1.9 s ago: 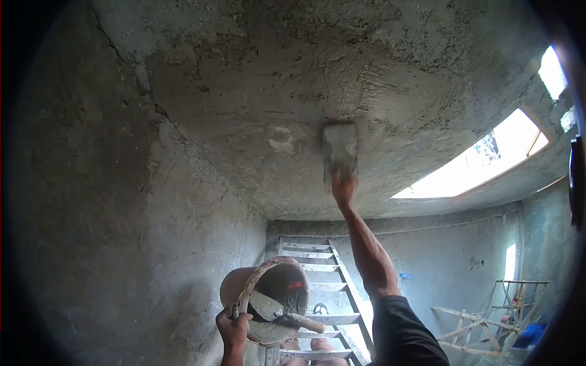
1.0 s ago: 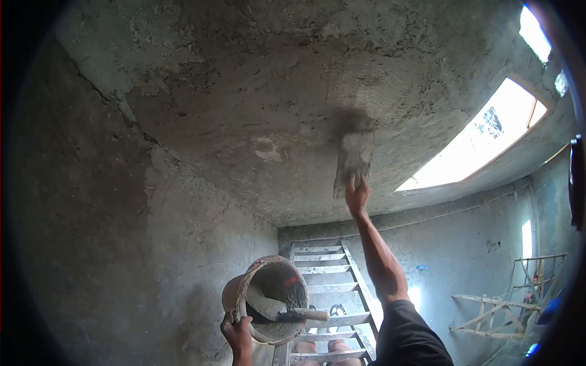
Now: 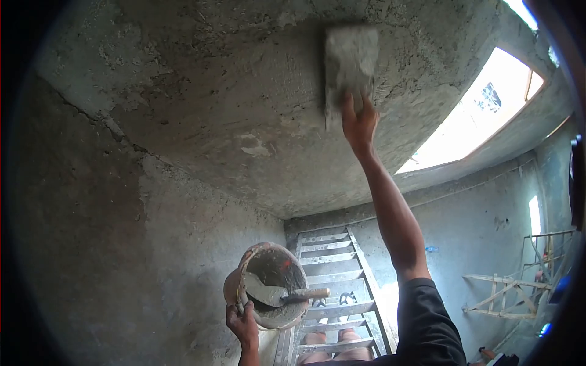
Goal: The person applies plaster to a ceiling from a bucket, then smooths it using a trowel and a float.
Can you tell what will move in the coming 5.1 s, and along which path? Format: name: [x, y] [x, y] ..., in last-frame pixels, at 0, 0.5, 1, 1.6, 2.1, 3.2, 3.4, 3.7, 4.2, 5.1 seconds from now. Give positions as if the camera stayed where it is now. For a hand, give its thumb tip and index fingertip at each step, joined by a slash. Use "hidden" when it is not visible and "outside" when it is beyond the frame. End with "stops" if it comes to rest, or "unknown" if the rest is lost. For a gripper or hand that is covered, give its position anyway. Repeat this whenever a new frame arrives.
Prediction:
round plaster-stained bucket: [268, 286] [274, 284] [280, 289] [281, 290] [286, 286] [291, 286] [291, 287] [289, 287] [279, 290] [267, 291]
rectangular plastering float: [351, 76] [353, 157] [355, 121] [363, 75] [384, 111] [391, 90] [384, 153] [387, 111] [355, 161] [348, 148]
small wooden-handled trowel: [284, 296] [292, 292] [297, 299] [297, 301] [307, 296] [314, 294] [314, 294] [313, 293] [301, 296] [286, 298]
left hand: [249, 305]/[241, 300] [253, 305]/[241, 303] [260, 309]/[245, 303] [261, 311]/[246, 305] [256, 300]/[249, 301] [251, 302]/[248, 304] [252, 305]/[248, 306] [253, 304]/[249, 306] [247, 308]/[242, 309] [243, 310]/[239, 312]
right hand: [345, 96]/[354, 95] [350, 167]/[356, 162] [352, 135]/[357, 131] [361, 93]/[367, 90] [381, 125]/[385, 122] [391, 101]/[396, 100] [384, 159]/[386, 160] [385, 124]/[389, 120] [352, 167]/[359, 163] [349, 157]/[357, 152]

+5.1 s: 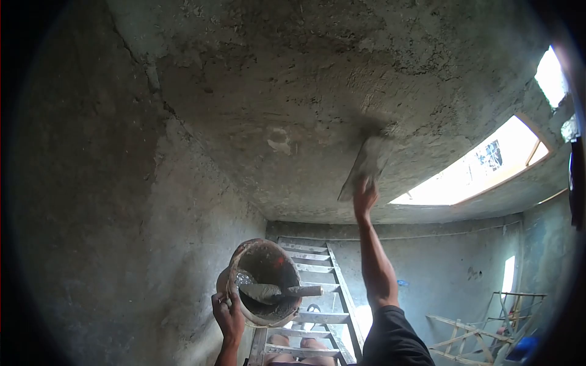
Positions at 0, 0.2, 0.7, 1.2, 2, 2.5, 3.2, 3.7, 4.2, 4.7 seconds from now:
round plaster-stained bucket: [261, 283] [259, 281] [255, 281] [250, 281] [240, 285] [229, 287] [226, 291] [223, 288] [216, 293] [214, 292]
rectangular plastering float: [365, 168] [397, 102] [341, 183] [349, 97] [313, 75] [302, 128] [316, 167] [290, 125] [256, 85] [273, 170]
small wooden-handled trowel: [278, 293] [276, 292] [271, 290] [267, 289] [259, 294] [247, 296] [246, 298] [242, 297] [235, 301] [233, 299]
left hand: [234, 297]/[227, 298] [235, 294]/[229, 297] [231, 294]/[225, 296] [230, 291]/[229, 295] [226, 295]/[229, 297] [221, 298]/[221, 299] [216, 301]/[216, 301] [212, 299]/[215, 300] [208, 303]/[211, 304] [206, 302]/[208, 303]
right hand: [365, 176]/[372, 174] [388, 117]/[393, 116] [338, 188]/[344, 186] [340, 112]/[352, 110] [302, 94]/[320, 97] [294, 144]/[311, 142] [309, 178]/[321, 176] [280, 142]/[291, 144] [247, 103]/[264, 101] [268, 177]/[279, 174]

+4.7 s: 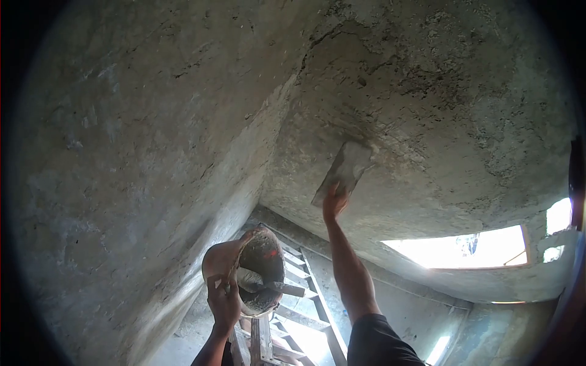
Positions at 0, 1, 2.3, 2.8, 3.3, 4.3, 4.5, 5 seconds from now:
round plaster-stained bucket: [245, 272] [243, 272] [236, 271] [237, 270] [238, 273] [318, 346] [318, 361] outside
rectangular plastering float: [342, 175] [367, 106] [299, 153] [332, 59] [307, 184] [385, 343] [386, 345] [390, 349]
small wooden-handled trowel: [266, 285] [265, 286] [260, 285] [259, 283] [261, 288] [323, 364] outside outside
left hand: [233, 281]/[231, 281] [237, 284]/[233, 281] [231, 283]/[228, 282] [232, 283]/[229, 282] [233, 283]/[229, 282] [282, 347]/[268, 335] outside/[265, 360] outside
right hand: [337, 179]/[343, 181] [355, 117]/[366, 119] [291, 160]/[297, 167] [316, 73]/[325, 82] [302, 193]/[310, 192] [403, 339]/[392, 336] [399, 340]/[391, 338] [399, 346]/[394, 346]

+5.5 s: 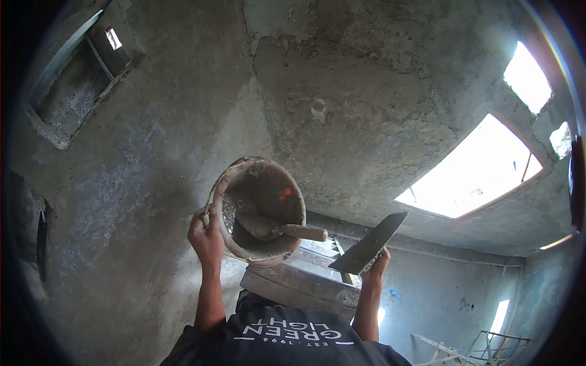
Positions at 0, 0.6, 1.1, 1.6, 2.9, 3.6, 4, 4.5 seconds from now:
round plaster-stained bucket: [257, 210] [216, 222] [213, 225] [210, 243] [250, 210] [238, 205] [235, 213] [226, 200]
rectangular plastering float: [369, 245] [362, 244] [362, 244] [364, 244] [354, 232] [337, 241] [332, 241] [331, 242]
small wooden-handled trowel: [279, 230] [245, 234] [242, 236] [222, 270] [232, 233] [221, 228] stops
left hand: [212, 210]/[214, 211] [176, 209]/[172, 219] [170, 228]/[165, 235] [164, 219]/[165, 228] [236, 189]/[225, 187] [231, 191]/[224, 195] [230, 202]/[223, 201] [204, 169]/[203, 181]
right hand: [379, 244]/[374, 245] [368, 248]/[371, 251] [370, 247]/[372, 253] [372, 247]/[372, 252] [344, 248]/[356, 243] [331, 259]/[343, 255] stops

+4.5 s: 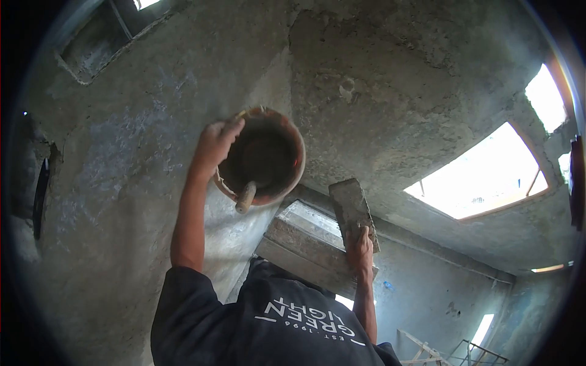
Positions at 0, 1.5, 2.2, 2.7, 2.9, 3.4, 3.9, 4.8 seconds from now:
round plaster-stained bucket: [260, 157] [196, 286] [202, 266] [199, 269] [202, 269] [211, 259] [211, 255] [210, 272]
rectangular plastering float: [353, 216] [337, 226] [213, 30] [166, 17] [187, 27] [322, 207] [320, 222] [317, 220]
small wooden-handled trowel: [249, 189] [194, 313] [199, 289] hidden hidden hidden [227, 265] hidden
left hand: [242, 122]/[236, 136] [175, 283]/[170, 291] [193, 264]/[189, 267] [198, 270]/[194, 276] [201, 270]/[197, 276] [208, 262]/[204, 264] [211, 258]/[209, 270] [208, 270]/[204, 279]
right hand: [350, 233]/[360, 232] [339, 242]/[342, 238] [212, 18]/[236, 20] [143, 10]/[170, 9] [180, 18]/[208, 20] [324, 218]/[328, 217] [321, 232]/[327, 233] [320, 232]/[326, 229]

